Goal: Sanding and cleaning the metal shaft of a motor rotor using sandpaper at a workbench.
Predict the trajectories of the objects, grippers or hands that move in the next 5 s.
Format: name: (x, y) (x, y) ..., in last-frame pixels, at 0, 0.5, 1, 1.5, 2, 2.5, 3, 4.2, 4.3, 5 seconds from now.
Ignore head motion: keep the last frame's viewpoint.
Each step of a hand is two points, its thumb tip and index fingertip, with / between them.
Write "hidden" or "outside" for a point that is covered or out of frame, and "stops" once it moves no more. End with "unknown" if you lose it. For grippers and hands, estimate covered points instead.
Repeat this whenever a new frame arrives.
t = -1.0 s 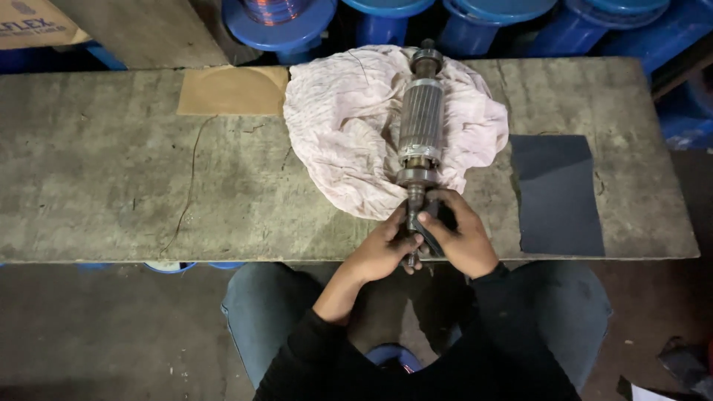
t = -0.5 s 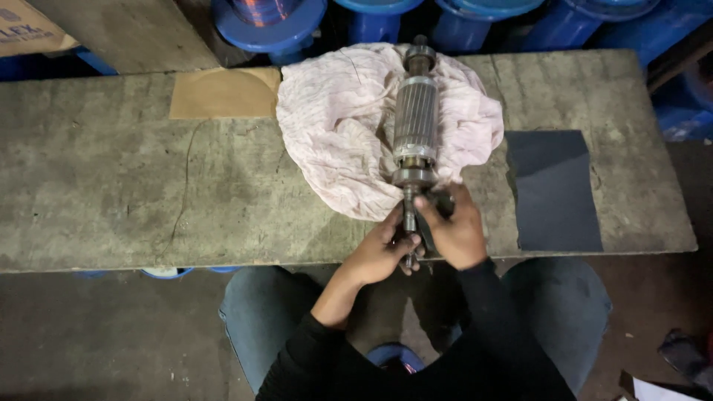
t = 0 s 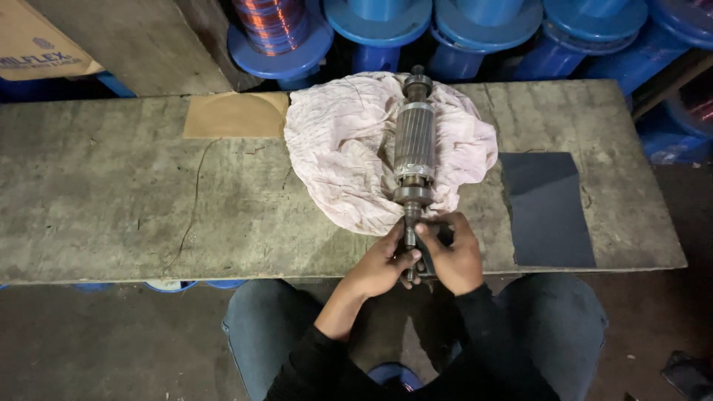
small folded dark sandpaper piece: (432, 242) (432, 235) (434, 229) (432, 228) (433, 226) (428, 230) (434, 241) (431, 229) (431, 236) (431, 237)
left hand: (420, 251)/(415, 216) (424, 255)/(408, 216) (429, 264)/(410, 214) (428, 266)/(408, 218) (429, 266)/(408, 219) (428, 266)/(407, 215) (426, 266)/(408, 216) (422, 262)/(406, 217) (417, 252)/(408, 219) (419, 253)/(409, 215)
right hand: (420, 223)/(435, 219) (417, 217)/(438, 212) (419, 214)/(439, 209) (417, 207)/(436, 206) (421, 208)/(438, 206) (416, 215)/(435, 212) (421, 223)/(437, 215) (415, 215)/(435, 210) (415, 223)/(433, 215) (413, 227)/(434, 219)

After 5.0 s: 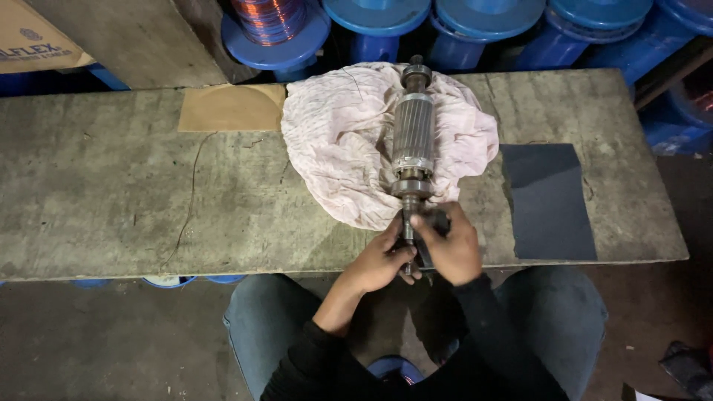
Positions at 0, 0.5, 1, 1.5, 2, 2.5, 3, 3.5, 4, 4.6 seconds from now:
small folded dark sandpaper piece: (430, 232) (426, 227) (427, 233) (426, 231) (428, 222) (426, 219) (425, 220) (425, 218) (429, 220) (429, 224)
right hand: (412, 221)/(433, 213) (409, 212)/(430, 209) (408, 221)/(426, 213) (410, 215)/(430, 213) (413, 204)/(433, 203) (413, 200)/(431, 202) (412, 201)/(432, 203) (409, 199)/(429, 203) (411, 200)/(429, 203) (413, 208)/(426, 210)

